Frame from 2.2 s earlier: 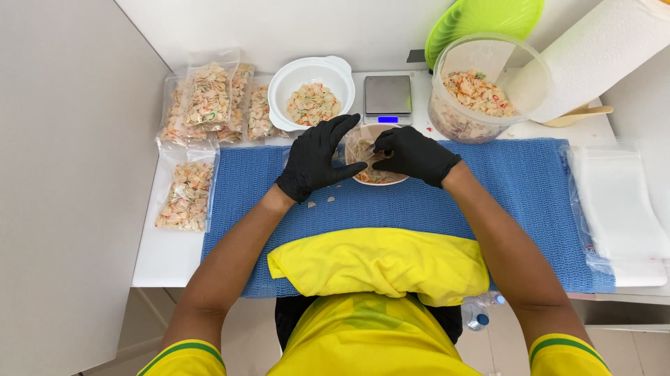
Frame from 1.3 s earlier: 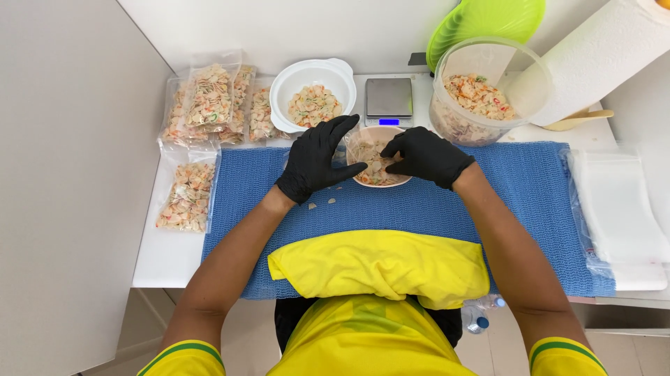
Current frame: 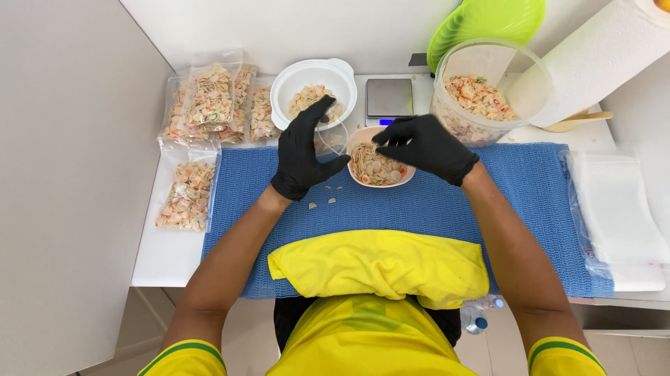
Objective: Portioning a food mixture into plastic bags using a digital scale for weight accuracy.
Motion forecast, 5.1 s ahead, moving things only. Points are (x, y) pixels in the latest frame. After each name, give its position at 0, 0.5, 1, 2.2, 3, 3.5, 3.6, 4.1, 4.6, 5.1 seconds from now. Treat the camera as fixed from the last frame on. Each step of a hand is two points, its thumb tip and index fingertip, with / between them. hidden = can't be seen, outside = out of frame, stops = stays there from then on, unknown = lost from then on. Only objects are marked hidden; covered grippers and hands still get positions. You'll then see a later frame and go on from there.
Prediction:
clear plastic bag: (331, 141) (348, 148) stops
left hand: (357, 157)/(334, 102) (367, 163)/(359, 115) stops
right hand: (381, 149)/(375, 140) (385, 134)/(385, 132) (367, 171)/(369, 166) (379, 157)/(384, 149) (373, 155)/(377, 152) (385, 157)/(384, 151) (378, 167)/(377, 161) (387, 138)/(384, 134) (387, 149)/(385, 145) (385, 125)/(383, 118)

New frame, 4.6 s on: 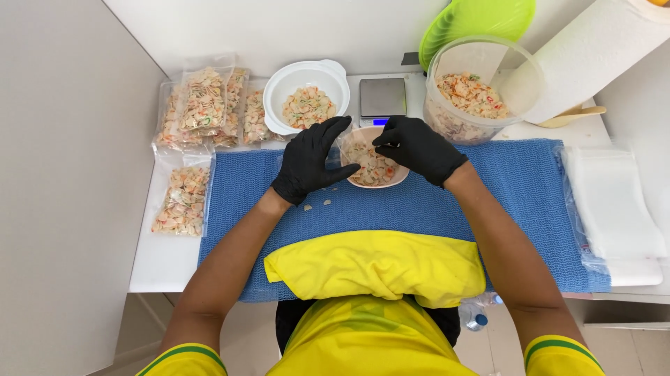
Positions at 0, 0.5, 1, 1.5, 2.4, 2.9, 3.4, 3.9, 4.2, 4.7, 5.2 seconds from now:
right hand: (381, 152)/(379, 148) (377, 129)/(375, 121) (376, 149)/(375, 147) (373, 153)/(370, 146) (378, 139)/(379, 136) (379, 149)/(378, 143) (366, 138)/(360, 134) (376, 168)/(374, 154) (376, 160)/(374, 154) (371, 132)/(371, 120) (374, 159)/(372, 155)

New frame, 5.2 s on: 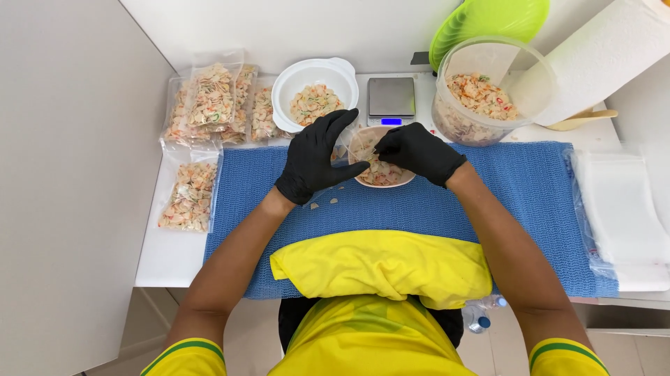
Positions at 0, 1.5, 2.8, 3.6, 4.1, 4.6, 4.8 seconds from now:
right hand: (381, 158)/(379, 155) (377, 154)/(377, 147) (376, 162)/(377, 156) (382, 130)/(383, 126) (384, 162)/(379, 156) (376, 133)/(371, 121) (386, 132)/(383, 122)

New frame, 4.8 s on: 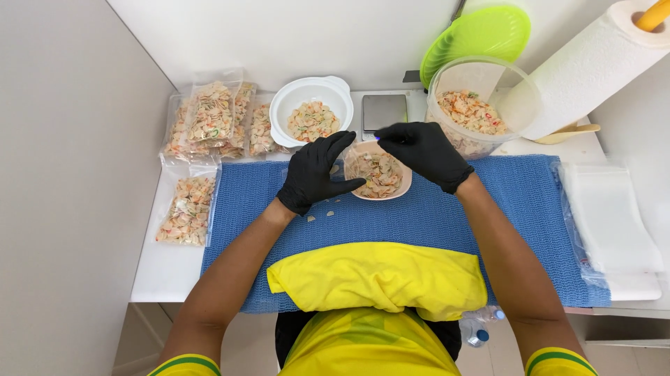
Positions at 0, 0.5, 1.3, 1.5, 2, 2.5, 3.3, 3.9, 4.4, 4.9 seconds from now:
left hand: (364, 179)/(354, 131) (355, 175)/(342, 124) (361, 179)/(352, 131) (356, 174)/(342, 125) (364, 180)/(356, 133) stops
right hand: (380, 146)/(377, 136) (361, 180)/(358, 168) (376, 145)/(372, 139) (376, 165)/(372, 157) (382, 151)/(381, 149) (372, 175)/(371, 170) (372, 171)/(370, 168) (381, 142)/(379, 138) (376, 158)/(375, 156) (377, 180)/(377, 171)

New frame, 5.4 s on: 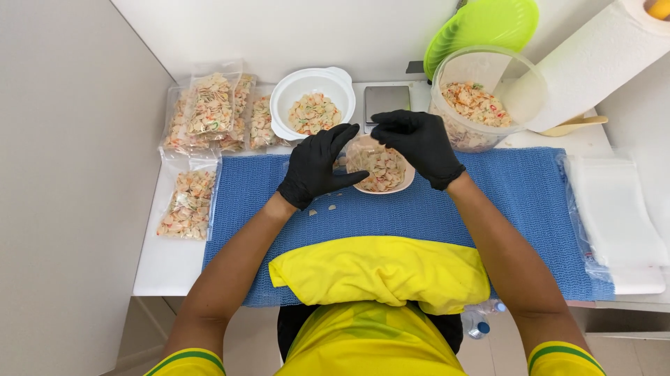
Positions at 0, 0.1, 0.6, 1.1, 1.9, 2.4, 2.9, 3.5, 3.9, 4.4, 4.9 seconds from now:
left hand: (367, 173)/(358, 125) (367, 172)/(358, 125) (366, 173)/(358, 125) (367, 173)/(358, 125) (367, 172)/(358, 126) (367, 174)/(359, 126) (358, 166)/(344, 116) (364, 170)/(353, 119) stops
right hand: (373, 135)/(373, 126) (373, 136)/(371, 127) (380, 160)/(378, 155) (380, 141)/(381, 136) (378, 136)/(379, 130) (378, 165)/(376, 162) (380, 149)/(379, 143) (361, 171)/(367, 165) (382, 147)/(382, 146) (377, 166)/(377, 163) (383, 143)/(382, 137)

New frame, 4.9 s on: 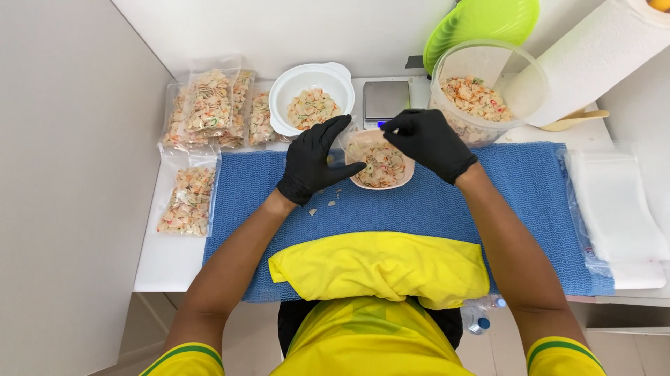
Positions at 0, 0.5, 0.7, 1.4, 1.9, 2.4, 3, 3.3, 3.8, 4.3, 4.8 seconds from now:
right hand: (382, 139)/(381, 133) (379, 141)/(381, 139) (375, 128)/(374, 124) (377, 133)/(377, 128) (373, 165)/(373, 159) (374, 127)/(374, 122) (379, 181)/(375, 169) (376, 162)/(376, 156) (376, 132)/(376, 126) (375, 156)/(373, 153) (375, 155)/(375, 146)

